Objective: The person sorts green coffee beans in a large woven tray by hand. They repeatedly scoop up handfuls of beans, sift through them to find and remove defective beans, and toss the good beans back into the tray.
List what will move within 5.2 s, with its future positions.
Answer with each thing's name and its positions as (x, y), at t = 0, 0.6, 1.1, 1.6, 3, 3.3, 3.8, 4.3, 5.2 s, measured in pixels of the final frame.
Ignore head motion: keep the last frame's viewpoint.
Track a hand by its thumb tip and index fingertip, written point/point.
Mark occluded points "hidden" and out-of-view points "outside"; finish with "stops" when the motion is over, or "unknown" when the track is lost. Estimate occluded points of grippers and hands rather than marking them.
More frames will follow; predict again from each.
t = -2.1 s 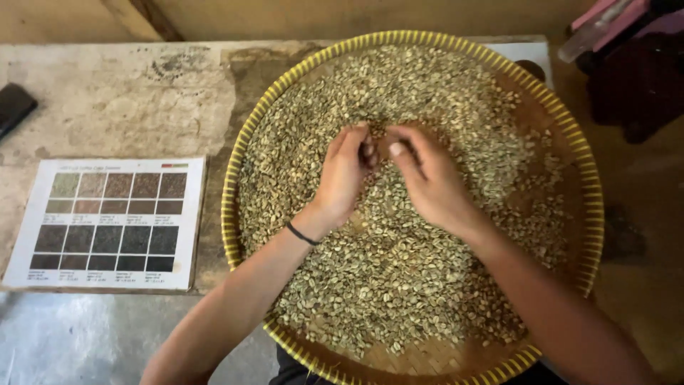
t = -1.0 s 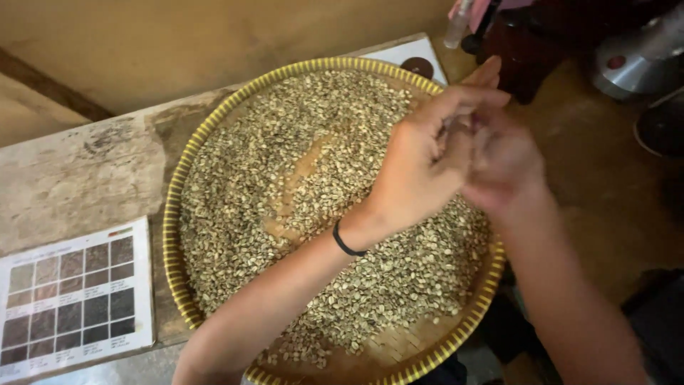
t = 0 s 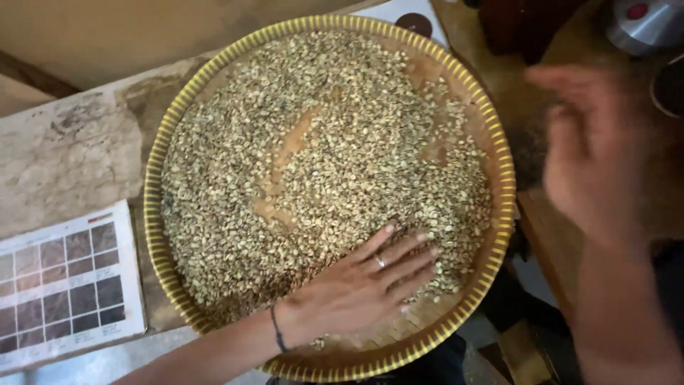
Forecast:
left hand: (407, 313)/(437, 273) (338, 160)/(345, 118) (291, 150)/(302, 133) (282, 149)/(290, 130) (302, 193)/(306, 183) (314, 201)/(319, 191) (311, 186)/(310, 182) (306, 154)/(305, 153) (335, 206)/(336, 196)
right hand: (562, 115)/(545, 78) (389, 110)/(367, 106) (357, 120)/(350, 111) (354, 121)/(349, 111) (328, 140)/(324, 138) (331, 140)/(327, 137) (333, 144)/(327, 143) (318, 151)/(306, 146) (334, 122)/(333, 121)

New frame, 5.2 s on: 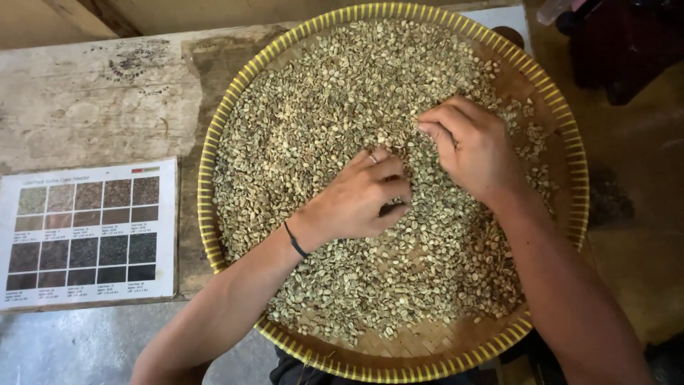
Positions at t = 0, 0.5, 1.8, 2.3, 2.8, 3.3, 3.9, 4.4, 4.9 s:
left hand: (405, 210)/(408, 200) (396, 198)/(395, 196) (393, 164)/(394, 158) (457, 223)/(472, 180) (394, 156)/(400, 120) (407, 168)/(423, 157) (431, 173)/(443, 173) (432, 179)/(437, 173) (432, 179)/(434, 173)
right hand: (421, 123)/(420, 123) (420, 126)/(421, 125) (433, 125)/(428, 125) (439, 120)/(438, 115) (441, 120)/(438, 113) (445, 116)/(439, 111) (446, 113)/(445, 107) (444, 115)/(443, 112) (442, 116)/(439, 115)

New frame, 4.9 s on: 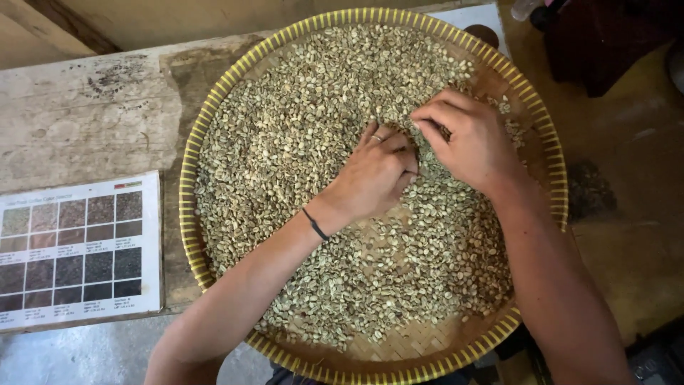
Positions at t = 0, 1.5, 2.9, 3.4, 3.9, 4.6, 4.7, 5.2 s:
left hand: (412, 181)/(413, 175) (358, 176)/(369, 173) (359, 180)/(357, 168) (380, 140)/(382, 140) (381, 145)/(378, 138) (355, 200)/(361, 201) (346, 219)/(345, 222) (339, 202)/(343, 204)
right hand: (417, 119)/(414, 118) (400, 128)/(396, 126) (400, 137)/(394, 133) (391, 137)/(388, 135) (387, 136)/(382, 134) (390, 151)/(375, 142) stops

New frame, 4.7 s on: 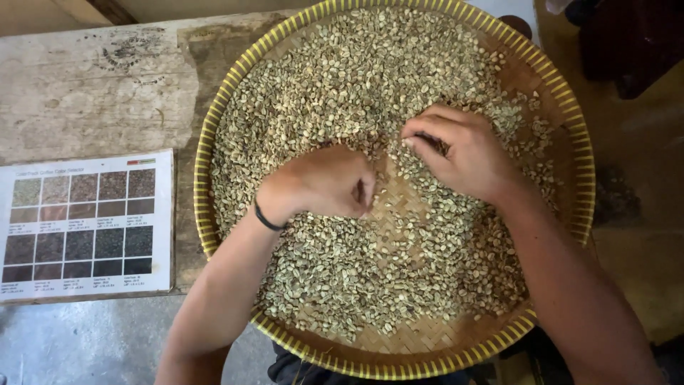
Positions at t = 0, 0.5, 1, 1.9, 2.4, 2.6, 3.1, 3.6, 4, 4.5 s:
pinch of coffee beans: hidden hidden hidden hidden hidden (395, 132) (400, 121) (399, 116) (418, 118) (499, 138)
left hand: (366, 210)/(364, 212) (358, 192)/(361, 194) (355, 195)/(355, 191) (351, 198)/(347, 191) (380, 166)/(377, 172) (388, 138)/(394, 143) (401, 128)/(412, 127) (391, 124)/(407, 118) (423, 139)/(429, 113) (451, 197)/(487, 148)
right hand: (416, 140)/(401, 131) (413, 140)/(401, 134) (416, 138)/(404, 133) (416, 139)/(405, 133) (410, 136)/(403, 130) (406, 134)/(402, 132) (409, 122)/(403, 118) (409, 121)/(406, 109) (423, 120)/(421, 112) (506, 146)/(506, 132)

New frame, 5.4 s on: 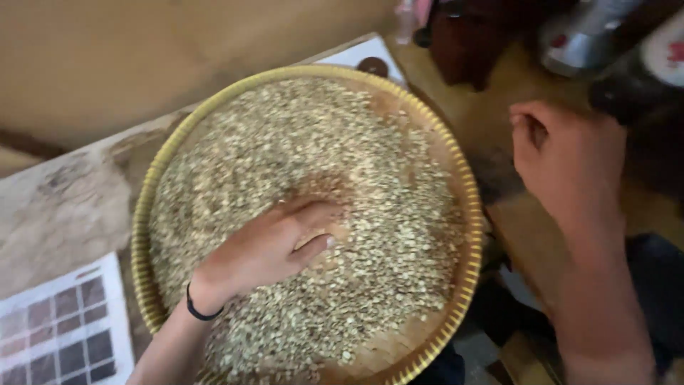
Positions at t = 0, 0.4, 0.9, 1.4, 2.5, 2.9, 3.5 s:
left hand: (327, 239)/(343, 215) (251, 283)/(219, 227) (197, 280)/(168, 236) (231, 280)/(198, 242) (257, 184)/(257, 176) (262, 184)/(259, 174) (247, 192)/(263, 194)
right hand: (523, 120)/(514, 111) (344, 165)/(356, 125) (232, 255)/(209, 213) (306, 305)/(282, 300) (274, 169)/(275, 163) (277, 169)/(282, 160) (295, 158)/(291, 159)

